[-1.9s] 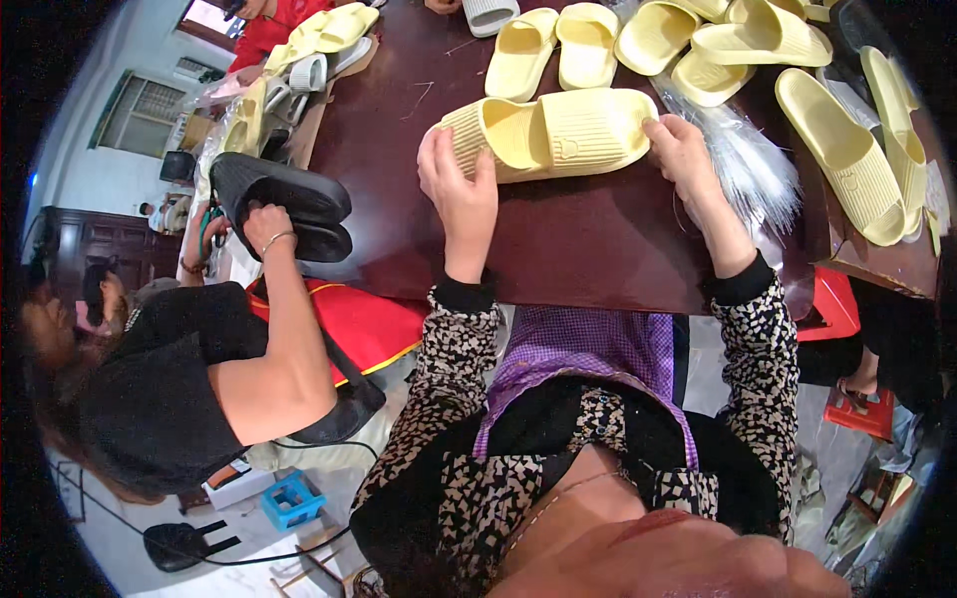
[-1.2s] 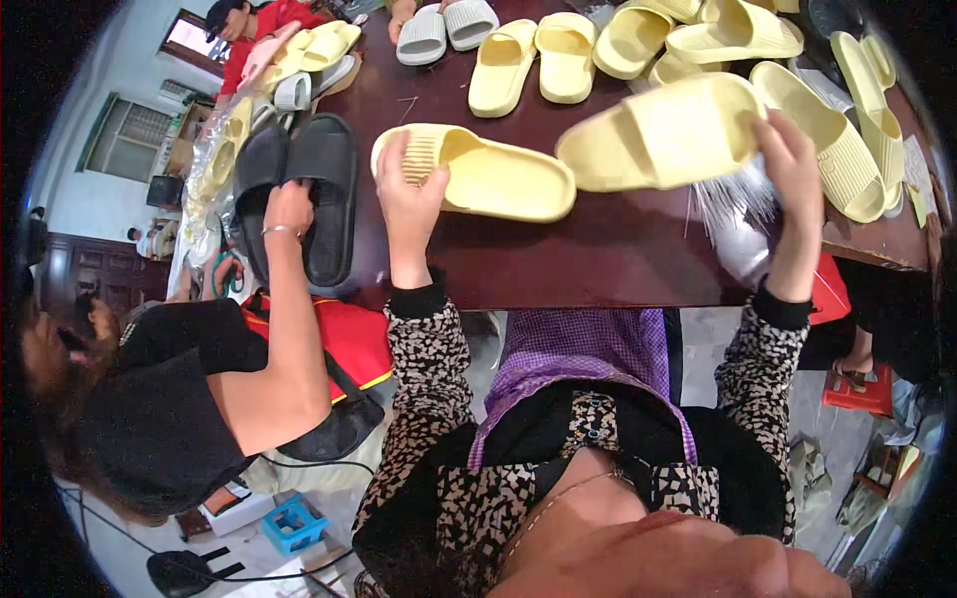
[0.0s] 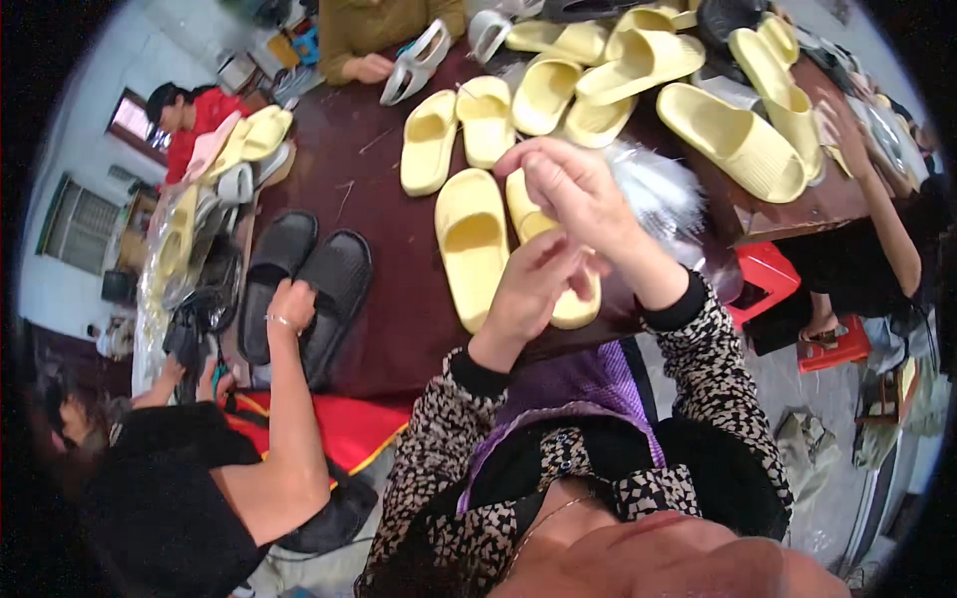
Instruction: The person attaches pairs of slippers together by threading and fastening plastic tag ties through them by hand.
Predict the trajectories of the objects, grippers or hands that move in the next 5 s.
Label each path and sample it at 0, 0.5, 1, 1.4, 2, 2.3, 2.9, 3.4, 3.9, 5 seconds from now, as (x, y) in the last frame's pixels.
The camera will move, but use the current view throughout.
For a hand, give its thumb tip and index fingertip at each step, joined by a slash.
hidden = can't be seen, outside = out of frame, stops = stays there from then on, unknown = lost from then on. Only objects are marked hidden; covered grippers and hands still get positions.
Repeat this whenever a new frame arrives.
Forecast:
yellow ribbed slipper: (473, 244) (473, 244) (473, 244) (473, 244) (473, 244) (473, 244) (473, 244) (483, 273) (491, 302) (502, 296)
clear plastic tag tie: (526, 187) (585, 262) (574, 240) (573, 257) (567, 276) (547, 265) (531, 244) (538, 240) (549, 223) (501, 201)
left hand: (582, 247)/(594, 239) (547, 282)/(551, 278) (545, 327)/(541, 326) (540, 318)/(535, 315) (537, 316)/(531, 315) (518, 275)/(512, 277) (506, 256)/(500, 258) (516, 271)/(512, 273) (520, 302)/(516, 301) (523, 300)/(521, 289)
right hand: (530, 158)/(501, 167) (675, 141)/(629, 122) (598, 253)/(590, 243) (595, 251)/(597, 243) (601, 262)/(604, 250) (582, 242)/(587, 229) (596, 191)/(599, 184) (561, 188)/(566, 185) (565, 191)/(563, 179) (527, 197)/(520, 195)

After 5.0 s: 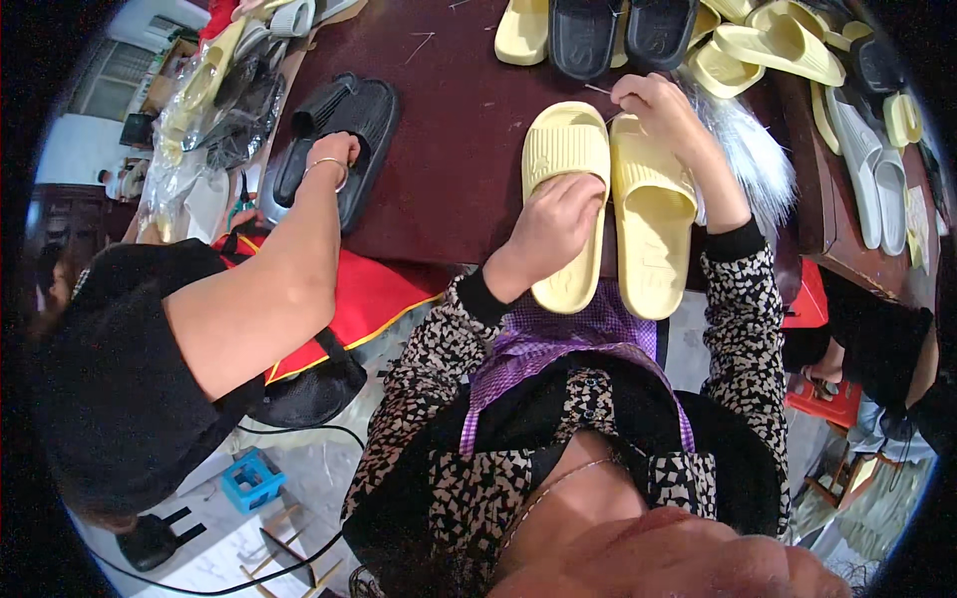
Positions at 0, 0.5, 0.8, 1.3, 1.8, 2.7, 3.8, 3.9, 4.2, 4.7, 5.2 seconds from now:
clear plastic tag tie: (601, 91) (630, 80) (643, 65) (617, 71) (617, 74) (627, 72) (637, 66) (638, 66) (635, 68) (611, 77) (601, 86)
left hand: (596, 205)/(599, 192) (637, 104)/(638, 98) (624, 76)/(627, 80) (609, 70)/(612, 70) (608, 71)/(611, 71) (616, 68)/(621, 68) (632, 69)/(633, 70) (633, 69)/(634, 70) (627, 61)/(628, 66) (582, 60)/(584, 65) (578, 67)/(577, 75)
right hand: (626, 100)/(618, 95) (647, 84)/(644, 77) (655, 76)/(650, 71) (633, 91)/(631, 85) (632, 94)/(630, 87) (645, 86)/(644, 81) (651, 78)/(651, 78) (651, 77)/(651, 78) (650, 78)/(649, 79) (646, 78)/(645, 71) (638, 219)/(628, 193)

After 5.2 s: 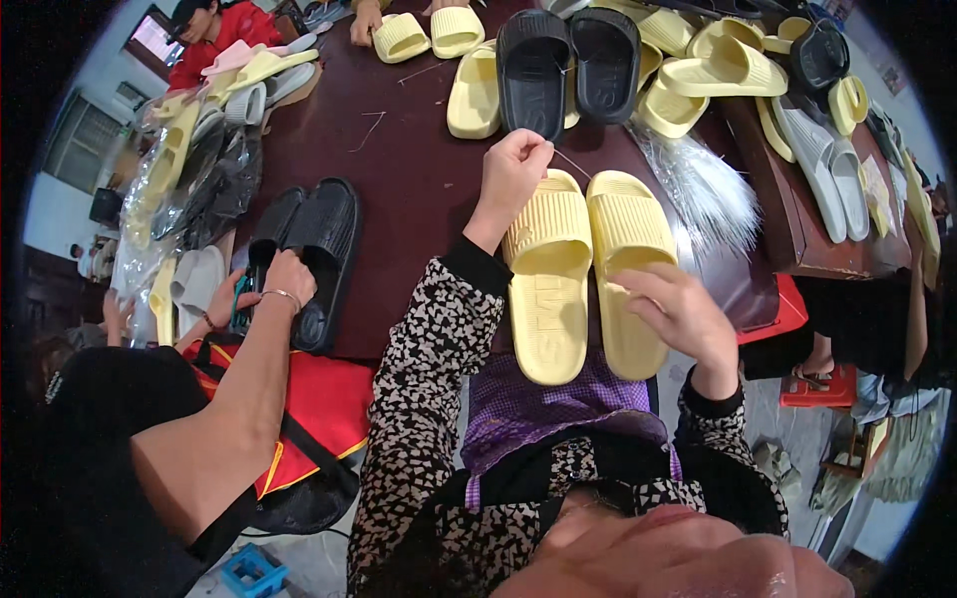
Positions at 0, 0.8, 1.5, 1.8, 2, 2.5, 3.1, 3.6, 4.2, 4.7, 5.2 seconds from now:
yellow ribbed slipper: (547, 277) (604, 237) (799, 150) (810, 139) (812, 128) (813, 136) (810, 151) stops
yellow ribbed slipper: (632, 266) (687, 228) (845, 152) (851, 138) (852, 134) (854, 130) (855, 160) stops
tied pair of black slippers: (567, 70) (567, 70) (567, 70) (567, 70) (567, 70) (567, 70) (567, 70) (566, 75) (647, 57) (816, 72) (803, 78)
left hand: (547, 145)/(547, 154) (539, 113)/(543, 112) (563, 159)/(563, 160) (580, 173)/(578, 169) (580, 173)/(577, 171) (577, 181)/(575, 180) (571, 196)/(568, 196) (569, 202)/(567, 201) (573, 184)/(572, 183) stops
right hand: (629, 301)/(617, 278) (658, 240)/(658, 232) (824, 148)/(824, 141) (830, 141)/(830, 134) (831, 132)/(831, 126) (840, 152)/(838, 142) (724, 107)/(715, 81) (556, 63)/(558, 51) (650, 50)/(641, 38) (813, 67)/(806, 45) (788, 101)/(796, 77)

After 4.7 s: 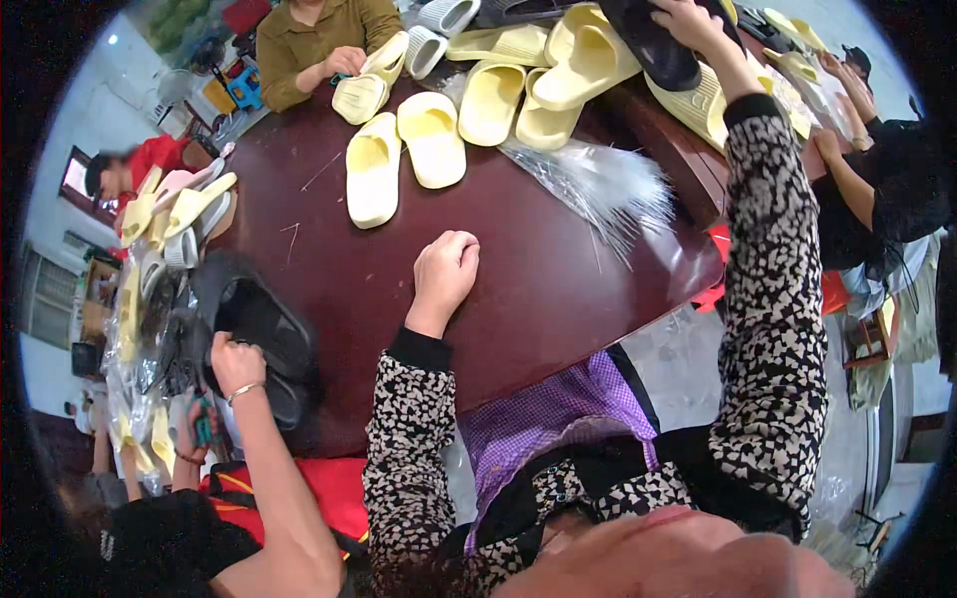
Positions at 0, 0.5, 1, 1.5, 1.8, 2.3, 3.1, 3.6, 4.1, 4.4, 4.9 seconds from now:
tied pair of black slippers: (670, 30) (665, 42) (673, 29) (686, 39) (689, 62) (689, 62) (689, 62) (689, 62) (689, 62) (689, 62) hidden
clear plastic tag tie: hidden hidden hidden hidden hidden hidden hidden hidden (602, 234) (601, 219) (698, 263)
left hand: (470, 246)/(469, 244) (470, 252)/(469, 250) (472, 260)/(470, 258) (472, 256)/(470, 253) (471, 256)/(469, 253) (476, 252)/(473, 250) (475, 253)/(472, 249) (475, 246)/(473, 242) (552, 206)/(556, 187) (549, 191)/(557, 169) (562, 194)/(564, 176)
right hand: (666, 26)/(652, 5) (660, 73)/(660, 44) (676, 92)/(671, 59) (673, 81)/(666, 51) (626, 101)/(615, 70) (602, 89)/(598, 73) (599, 227)/(595, 212) (627, 215)/(620, 202) (614, 224)/(610, 216) (611, 226)/(607, 217) (714, 275)/(713, 270)

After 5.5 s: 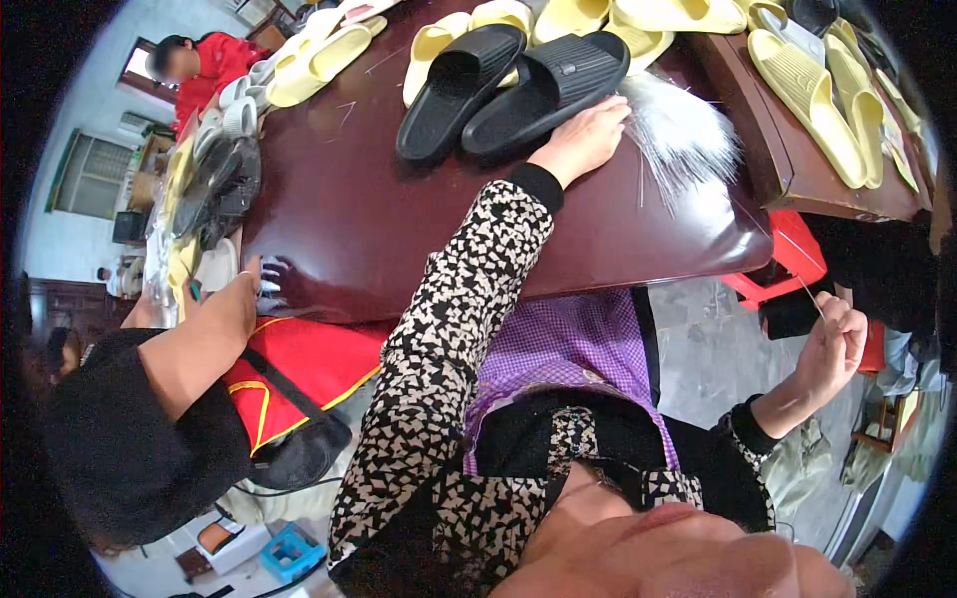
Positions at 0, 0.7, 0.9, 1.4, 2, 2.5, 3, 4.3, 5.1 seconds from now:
clear plastic tag tie: (809, 295) (834, 338) (842, 336) (828, 335) (507, 220) (464, 186) (473, 98) (541, 134) (451, 196)
black ribbed slipper: (458, 93) (458, 93) (458, 93) (458, 93) (458, 93) (458, 93) (458, 93) (480, 186) (469, 195)
black ribbed slipper: (546, 94) (546, 94) (546, 94) (546, 94) (546, 94) (546, 94) (539, 97) (567, 158) (547, 173)
left hand: (625, 126)/(630, 109) (632, 134)/(636, 111) (702, 178)/(711, 145) (753, 314)/(755, 306) (498, 225)/(484, 226) (448, 202)/(440, 205) (452, 112)/(450, 108) (518, 152)/(516, 148) (521, 244)/(516, 238)
right hand: (832, 324)/(837, 327) (863, 369)/(866, 366) (866, 382)/(869, 376) (893, 410)/(891, 408) (740, 176)/(735, 157) (517, 173)/(501, 149) (531, 86)/(518, 65) (571, 116)/(543, 64) (609, 181)/(587, 154)

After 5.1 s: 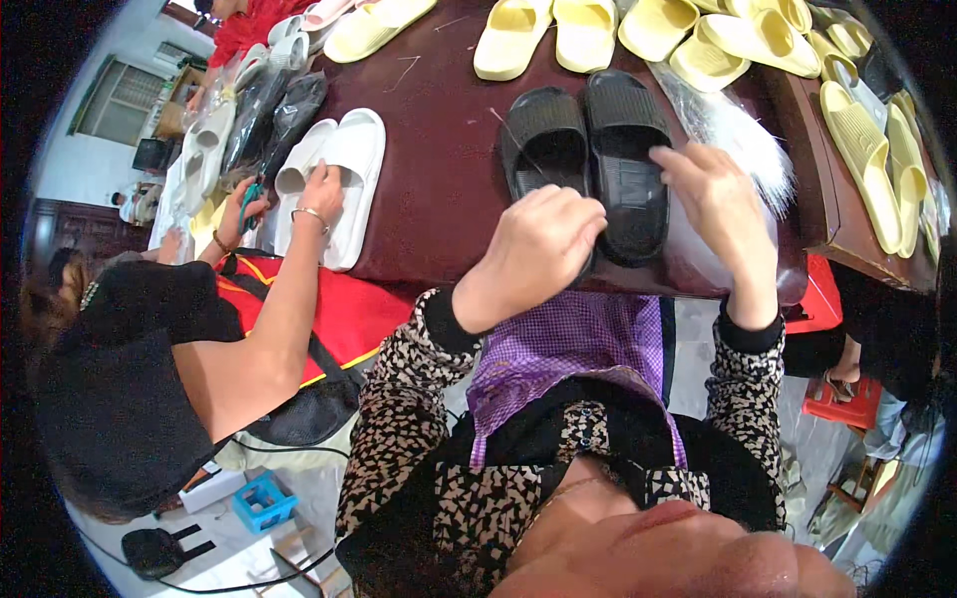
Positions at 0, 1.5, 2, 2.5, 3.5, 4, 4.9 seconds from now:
clear plastic tag tie: (535, 164) (628, 222) (617, 184) (626, 162) (626, 119) (601, 90) (554, 76)
left hand: (597, 225)/(594, 218) (584, 235)/(579, 236) (594, 196)/(587, 196) (605, 175)/(596, 177) (608, 174)/(600, 175) (611, 177)/(604, 178) (606, 175)/(603, 170)
right hand: (680, 184)/(666, 154) (670, 223)/(665, 208) (648, 161)/(637, 148) (680, 105)/(670, 94) (642, 86)/(654, 81) (586, 61)/(582, 60) (568, 75)/(563, 71)

